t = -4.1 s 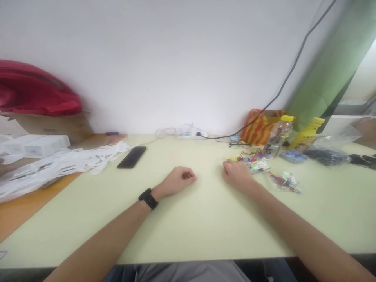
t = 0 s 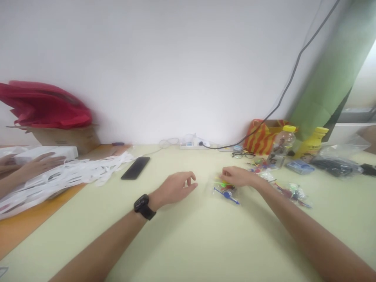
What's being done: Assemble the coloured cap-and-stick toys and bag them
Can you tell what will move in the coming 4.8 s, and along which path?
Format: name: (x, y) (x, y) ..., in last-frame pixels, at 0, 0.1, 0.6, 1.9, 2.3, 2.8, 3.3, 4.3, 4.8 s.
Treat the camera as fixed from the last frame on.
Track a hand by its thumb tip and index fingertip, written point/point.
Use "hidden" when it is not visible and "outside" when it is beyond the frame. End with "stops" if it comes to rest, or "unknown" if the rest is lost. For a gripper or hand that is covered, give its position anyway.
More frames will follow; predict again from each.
clear plastic bag: (223, 191) (223, 195) (197, 192) (202, 175) (209, 158) (189, 155) stops
yellow cap-and-stick toy: hidden hidden hidden (194, 193) (187, 183) (181, 178) (178, 177) (179, 173) (184, 168)
black cap-and-stick toy: hidden hidden hidden (199, 182) (196, 182) (194, 183) (192, 188) (193, 192) (193, 192)
blue cap-and-stick toy: (227, 195) (224, 200) (198, 202) (207, 187) (212, 199) stops
left hand: (196, 184)/(195, 183) (193, 183)/(192, 183) (194, 182)/(195, 180) (196, 186)/(198, 179) (194, 185)/(194, 179) (183, 172)/(181, 170) (182, 170)/(181, 167) (183, 166)/(178, 167) (186, 171)/(184, 169)
right hand: (221, 177)/(227, 181) (218, 182)/(226, 186) (197, 171)/(206, 174) (201, 159)/(205, 160) (217, 147)/(216, 144) (198, 165)/(196, 160) (193, 189)/(190, 188) (186, 172)/(188, 173) (184, 170)/(186, 171)

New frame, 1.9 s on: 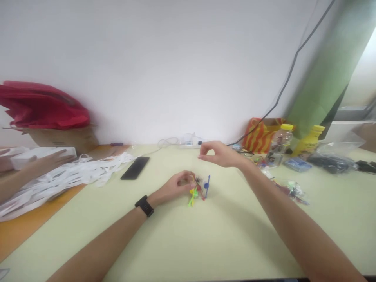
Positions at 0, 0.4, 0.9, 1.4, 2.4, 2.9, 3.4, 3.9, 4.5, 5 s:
clear plastic bag: (201, 174) (208, 157) (188, 154) stops
yellow cap-and-stick toy: (193, 192) (186, 182) (180, 178) (177, 177) (178, 173) (182, 168) (184, 171) (181, 173) (177, 175) (177, 175)
black cap-and-stick toy: (198, 181) (195, 181) (193, 182) (191, 187) (193, 191) (193, 191) (193, 191) (192, 188) (185, 171) (184, 174)
blue cap-and-stick toy: (206, 186) (211, 196) stops
left hand: (195, 185)/(197, 178) (194, 184)/(193, 178) (183, 171)/(181, 169) (181, 169)/(180, 166) (182, 166)/(177, 166) (185, 170)/(183, 169) (183, 176)/(182, 176) (179, 176)/(180, 172) (186, 172)/(188, 169) (187, 177)/(188, 175)
right hand: (199, 157)/(204, 158) (215, 146)/(215, 143) (197, 164)/(195, 159) (193, 187)/(189, 187) (185, 171)/(187, 172) (184, 169)/(185, 170) (188, 175)/(187, 175) (194, 193)/(193, 189) (187, 171)/(186, 169) (192, 166)/(188, 166)

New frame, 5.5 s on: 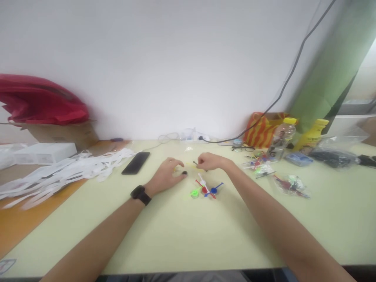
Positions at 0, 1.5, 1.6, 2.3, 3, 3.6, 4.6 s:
white cap-and-stick toy: (203, 183) (184, 163) (186, 167) (177, 175) (176, 173) stops
red cap-and-stick toy: (204, 190) (204, 190) (204, 190) (204, 190) (204, 182) (192, 159) (187, 176)
blue cap-and-stick toy: (214, 190) (214, 190) (214, 190) (214, 190) (216, 186) (219, 173) hidden
left hand: (186, 176)/(185, 169) (187, 167)/(189, 160) (188, 168)/(189, 166) (185, 178)/(182, 177) (183, 176)/(189, 167) (188, 170)/(189, 161) (188, 177)/(190, 177)
right hand: (199, 171)/(202, 171) (190, 166)/(190, 165) (186, 168)/(186, 166) (197, 168)/(194, 164) (206, 187)/(206, 184) (195, 165)/(192, 164) (196, 165)/(193, 157)

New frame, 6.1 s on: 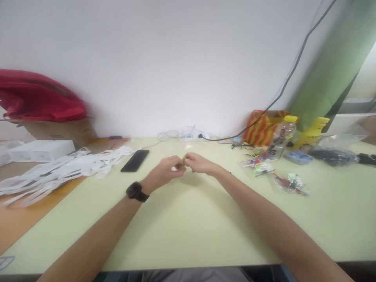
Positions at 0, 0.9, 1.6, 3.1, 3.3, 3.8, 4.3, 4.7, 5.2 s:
clear plastic bag: (263, 167) (263, 167) (263, 167) (263, 167) (263, 167) (263, 167) (263, 167) (263, 167) (248, 172)
blue cap-and-stick toy: hidden (222, 173) (187, 163) hidden hidden hidden (180, 172) hidden hidden
left hand: (183, 171)/(184, 171) (178, 171)/(175, 172) (188, 166)/(187, 164) (185, 173)/(189, 164) (185, 174)/(190, 164) (182, 173)/(187, 161) (181, 167)/(185, 157) (198, 184)/(205, 178) (198, 182)/(201, 181)
right hand: (185, 163)/(184, 164) (223, 179)/(223, 172) (188, 163)/(188, 162) (191, 167)/(189, 162) (191, 165)/(191, 162) (184, 169)/(183, 165) (193, 155)/(195, 151) (243, 149)/(249, 145) (252, 161)/(254, 157)

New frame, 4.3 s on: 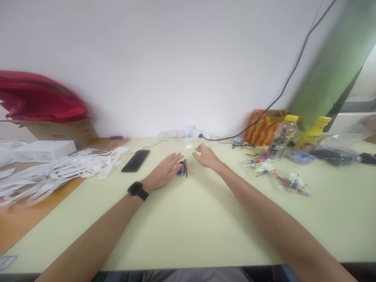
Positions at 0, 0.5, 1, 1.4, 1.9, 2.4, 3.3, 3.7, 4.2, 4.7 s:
clear plastic bag: (264, 167) (264, 167) (248, 171) (225, 159) (225, 140) (203, 144) stops
blue cap-and-stick toy: hidden hidden hidden (217, 158) (202, 170) (202, 170) (210, 178) (207, 169) (194, 152) (203, 148)
black cap-and-stick toy: hidden hidden hidden (231, 166) (233, 187) stops
red cap-and-stick toy: hidden hidden hidden (220, 155) (218, 185) stops
yellow cap-and-stick toy: hidden hidden hidden (226, 164) (216, 190) stops
green cap-and-stick toy: hidden hidden (252, 173) (225, 169) (229, 184) stops
left hand: (181, 166)/(185, 157) (198, 184)/(205, 177) (198, 181)/(202, 180) (198, 181)/(201, 180) (199, 185)/(206, 181) (199, 185)/(208, 180) (199, 184)/(206, 182) (198, 180)/(205, 175) (192, 165)/(195, 160) (203, 152)/(206, 152)
right hand: (193, 155)/(195, 150) (243, 148)/(249, 145) (253, 161)/(255, 157) (227, 149)/(222, 145) (238, 128)/(235, 129) (212, 152)/(209, 143) (216, 182)/(215, 175) (210, 176)/(208, 170) (193, 163)/(191, 159) (204, 152)/(205, 150)

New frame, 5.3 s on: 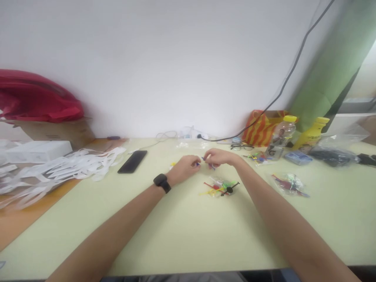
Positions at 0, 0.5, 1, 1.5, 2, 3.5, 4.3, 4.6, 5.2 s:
white cap-and-stick toy: (218, 182) (218, 182) (219, 182) (218, 191) (219, 192) (203, 146) (211, 168) hidden hidden
red cap-and-stick toy: (216, 187) (216, 187) (216, 187) (216, 196) (209, 199) (209, 199) (209, 199) (207, 196) (208, 202)
left hand: (199, 167)/(201, 166) (195, 164)/(197, 160) (202, 164)/(202, 166) (216, 192)/(214, 191) (220, 197)/(223, 193) (204, 154)/(206, 149) (200, 169)/(203, 169) (199, 170)/(203, 168) (198, 160)/(200, 161)
right hand: (206, 164)/(204, 163) (224, 183)/(222, 181) (221, 186)/(221, 183) (218, 192)/(212, 190) (225, 187)/(217, 187) (202, 152)/(203, 151) (215, 184)/(206, 179) (213, 199)/(206, 194) (209, 204)/(205, 200)

